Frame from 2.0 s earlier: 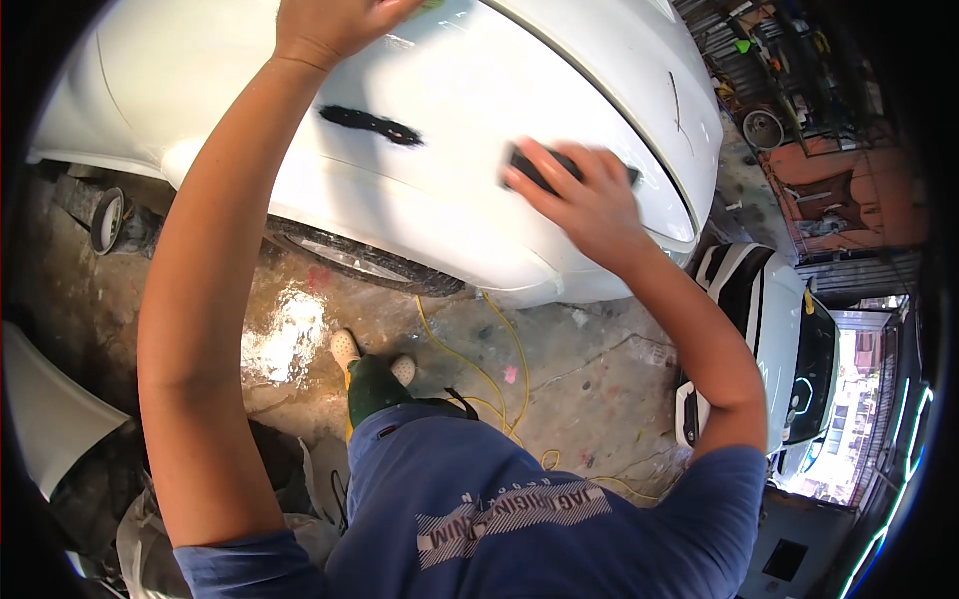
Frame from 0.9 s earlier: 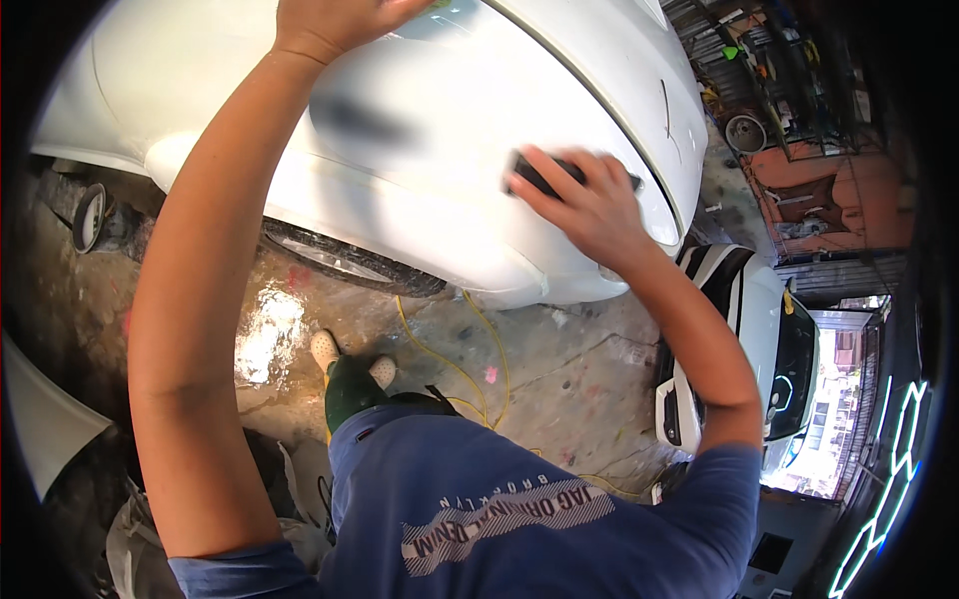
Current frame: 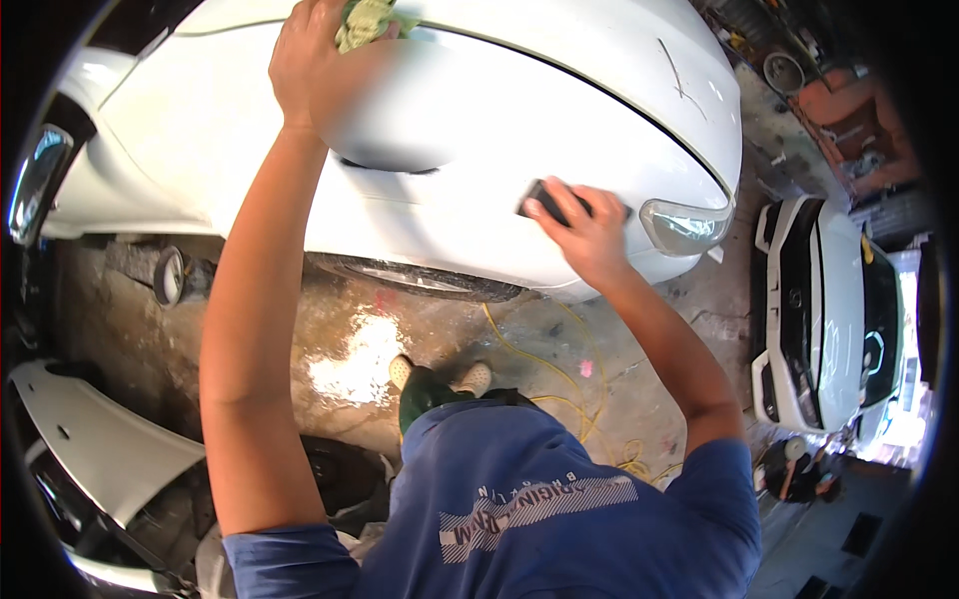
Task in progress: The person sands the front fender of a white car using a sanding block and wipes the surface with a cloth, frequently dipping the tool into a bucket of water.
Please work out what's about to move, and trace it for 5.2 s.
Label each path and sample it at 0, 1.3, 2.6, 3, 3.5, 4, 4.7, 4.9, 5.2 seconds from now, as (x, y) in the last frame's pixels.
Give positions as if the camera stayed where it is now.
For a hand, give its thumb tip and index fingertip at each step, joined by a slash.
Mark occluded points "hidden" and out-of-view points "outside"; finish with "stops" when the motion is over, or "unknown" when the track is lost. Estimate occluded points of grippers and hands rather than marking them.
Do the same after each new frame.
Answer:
black sanding block with sandpaper: (557, 205) (404, 174) (496, 290) (440, 322) (485, 362) (521, 393) (534, 401) (534, 411) (527, 422)
light green cloth: (370, 21) (211, 46) (354, 244) (430, 387) (467, 413) (498, 441) (503, 458) (498, 450) (494, 460)
left hand: (378, 34)/outside (229, 41)/(213, 14) (356, 232)/(358, 222) (448, 354)/(451, 337) (476, 385)/(474, 366) (509, 427)/(514, 414) (519, 439)/(524, 409) (515, 435)/(511, 410) (521, 444)/(512, 417)
right hand: (538, 219)/(517, 202) (402, 191)/(378, 161) (515, 282)/(526, 262) (449, 358)/(453, 344) (521, 420)/(517, 391) (542, 431)/(552, 402) (549, 427)/(560, 405) (551, 431)/(549, 408) (550, 431)/(538, 407)

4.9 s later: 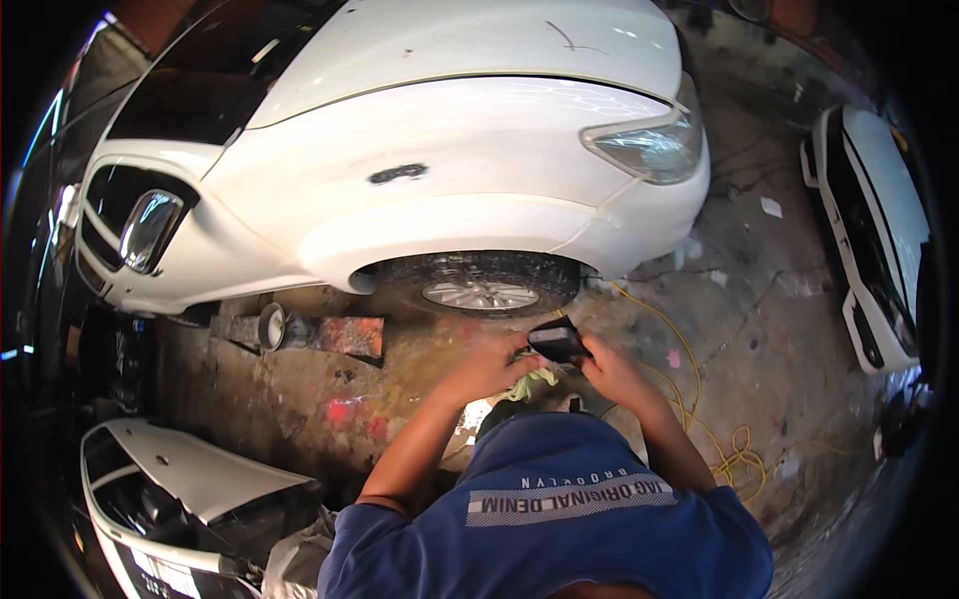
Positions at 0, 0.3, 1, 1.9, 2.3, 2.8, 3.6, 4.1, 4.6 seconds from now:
black sanding block with sandpaper: (557, 341) (556, 355) (554, 299) (586, 224) (583, 223) (543, 226) (578, 227) (551, 225) (567, 221)
light green cloth: (529, 382) (526, 392) (503, 327) (530, 115) (562, 101) (561, 104) (557, 97) stops
left hand: (539, 362)/(537, 344) (546, 370)/(540, 351) (525, 311)/(534, 294) (516, 142)/(529, 143) (559, 152)/(560, 153) (565, 152)/(560, 155) (567, 146)/(565, 147) stops
right hand: (581, 362)/(576, 341) (583, 365)/(570, 346) (554, 308)/(556, 293) (603, 207)/(599, 216) (598, 208)/(592, 215) (575, 210)/(577, 221) (590, 207)/(587, 220) (579, 205)/(580, 218) (590, 207)/(583, 213)

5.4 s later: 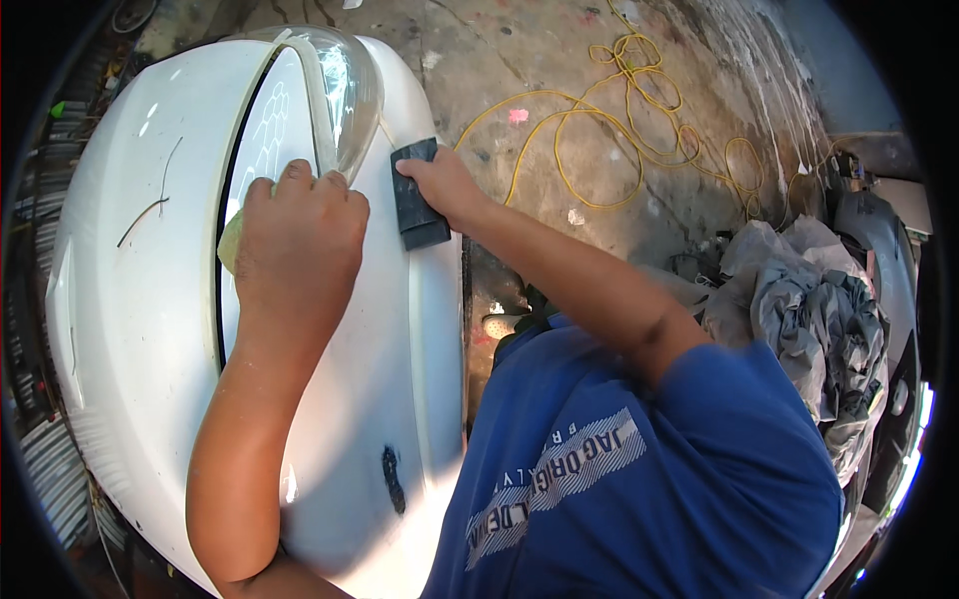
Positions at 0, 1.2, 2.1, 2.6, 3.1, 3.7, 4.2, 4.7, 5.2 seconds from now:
black sanding block with sandpaper: (420, 196) (421, 224) (421, 195) (409, 198) (400, 224) (407, 189) (410, 199) (405, 192) (412, 171)
left hand: (334, 218)/(337, 227) (321, 214)/(325, 219) (316, 197)/(320, 203) (318, 200)/(321, 208) (318, 201)/(322, 209) (322, 200)/(326, 205) (322, 202)/(325, 207) (319, 207)/(324, 212) (325, 202)/(330, 207)
right hand: (402, 176)/(412, 177) (397, 194)/(407, 194) (399, 171)/(406, 177) (387, 169)/(395, 169) (377, 185)/(387, 179) (384, 163)/(391, 161) (386, 167)/(390, 165) (383, 158)/(390, 158) (390, 145)/(401, 147)

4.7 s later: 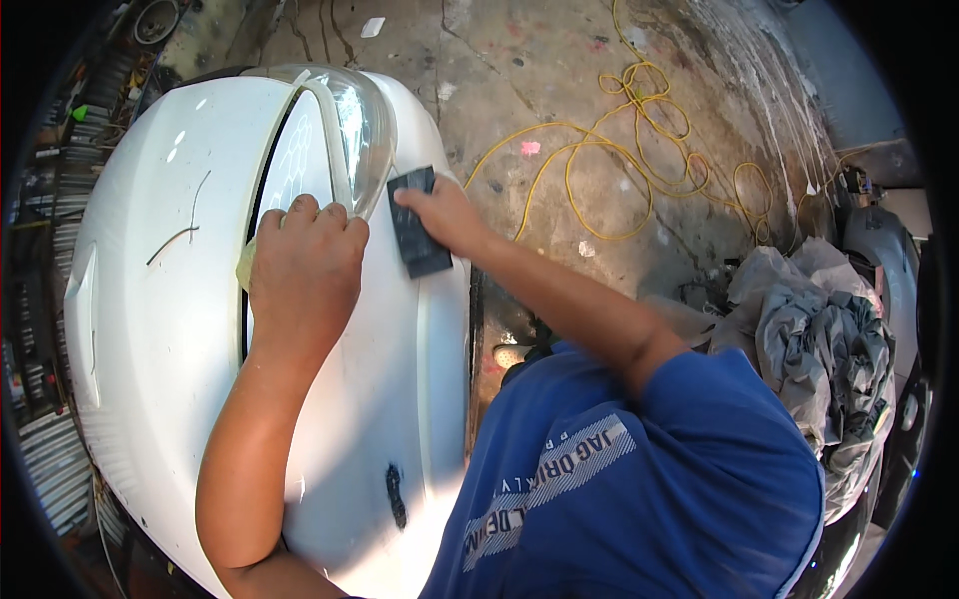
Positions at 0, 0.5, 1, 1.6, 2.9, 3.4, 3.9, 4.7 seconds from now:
black sanding block with sandpaper: (420, 223) (427, 203) (419, 245) (436, 229) (434, 236) (418, 312) (612, 268) (707, 173)
light green cloth: (244, 265) (249, 256) (248, 263) (253, 252) (253, 258) (253, 255) (269, 295) (385, 243)
left hand: (339, 239)/(344, 244) (345, 234)/(349, 239) (342, 243)/(347, 247) (347, 236)/(352, 242) (345, 241)/(350, 241) (347, 239)/(351, 237) (359, 292)/(376, 260) (429, 230)/(422, 222)
right hand: (400, 190)/(406, 189) (406, 178)/(417, 179) (400, 213)/(409, 205) (415, 210)/(423, 209) (416, 211)/(424, 209) (395, 277)/(398, 265) (610, 236)/(605, 231) (705, 149)/(699, 148)

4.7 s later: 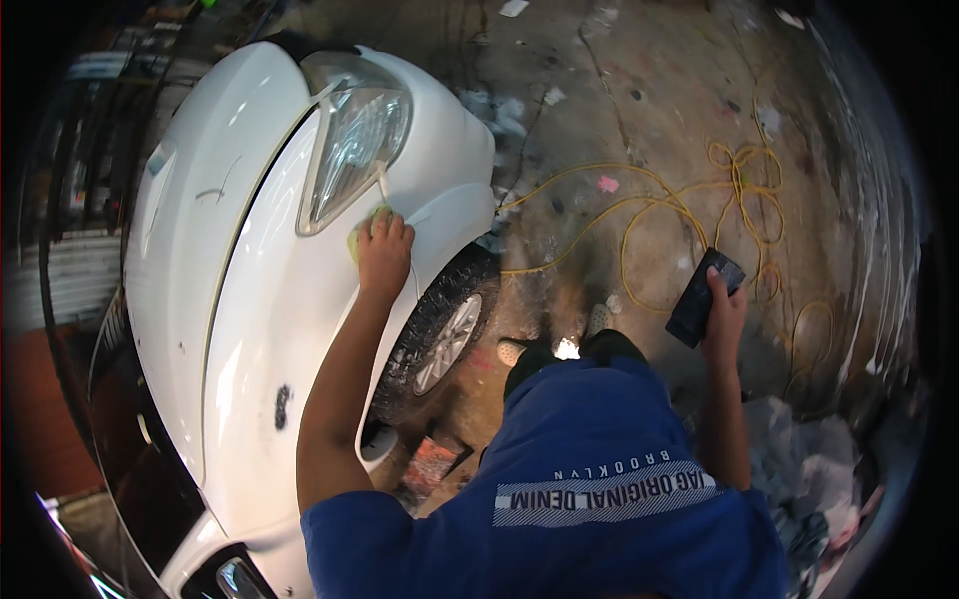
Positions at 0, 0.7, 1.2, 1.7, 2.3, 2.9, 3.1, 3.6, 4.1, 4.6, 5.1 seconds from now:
black sanding block with sandpaper: (703, 298) (623, 251) (550, 229) (563, 246) (503, 165) (413, 122) (405, 125) (446, 166) (559, 197) (618, 173) (617, 180)
light green cloth: (364, 237) (318, 419) (563, 298) (554, 275) (519, 219) (465, 164) (468, 157) (530, 157) (622, 160) (664, 134) (637, 127)
left hand: (404, 238)/(402, 230) (329, 416)/(313, 414) (556, 279)/(549, 256) (578, 276)/(557, 253) (519, 185)/(502, 162) (456, 145)/(437, 127) (454, 133)/(434, 134) (498, 138)/(469, 162) (596, 153)/(557, 188) (632, 130)/(586, 177) (618, 141)/(585, 184)
right hand: (712, 271)/(711, 266) (612, 227)/(616, 216) (541, 247)/(551, 220) (560, 270)/(559, 240) (511, 165)/(507, 140) (436, 137)/(409, 129) (432, 128)/(397, 130) (477, 138)/(438, 161) (593, 161)/(581, 198) (646, 142)/(632, 171) (637, 135)/(632, 187)

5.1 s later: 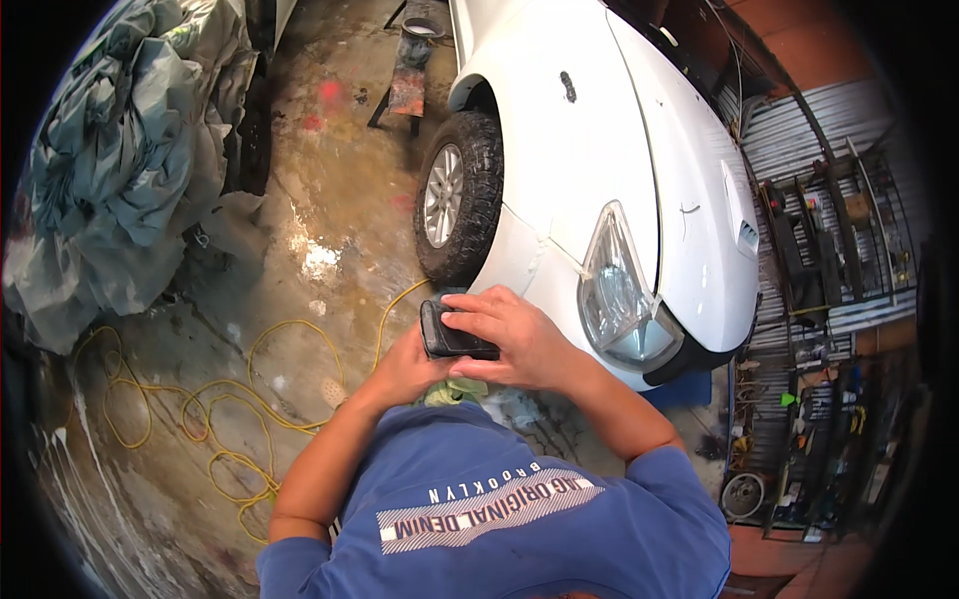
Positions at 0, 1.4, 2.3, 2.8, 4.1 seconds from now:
black sanding block with sandpaper: (454, 329) (570, 206) (568, 221) (568, 210) (575, 194)
light green cloth: (454, 392) (402, 433) stops
left hand: (467, 364)/(465, 322) (380, 412)/(394, 411) stops
right hand: (463, 371)/(452, 319) (575, 222)/(567, 208) (575, 228)/(566, 218) (576, 226)/(567, 217) (582, 211)/(571, 201)

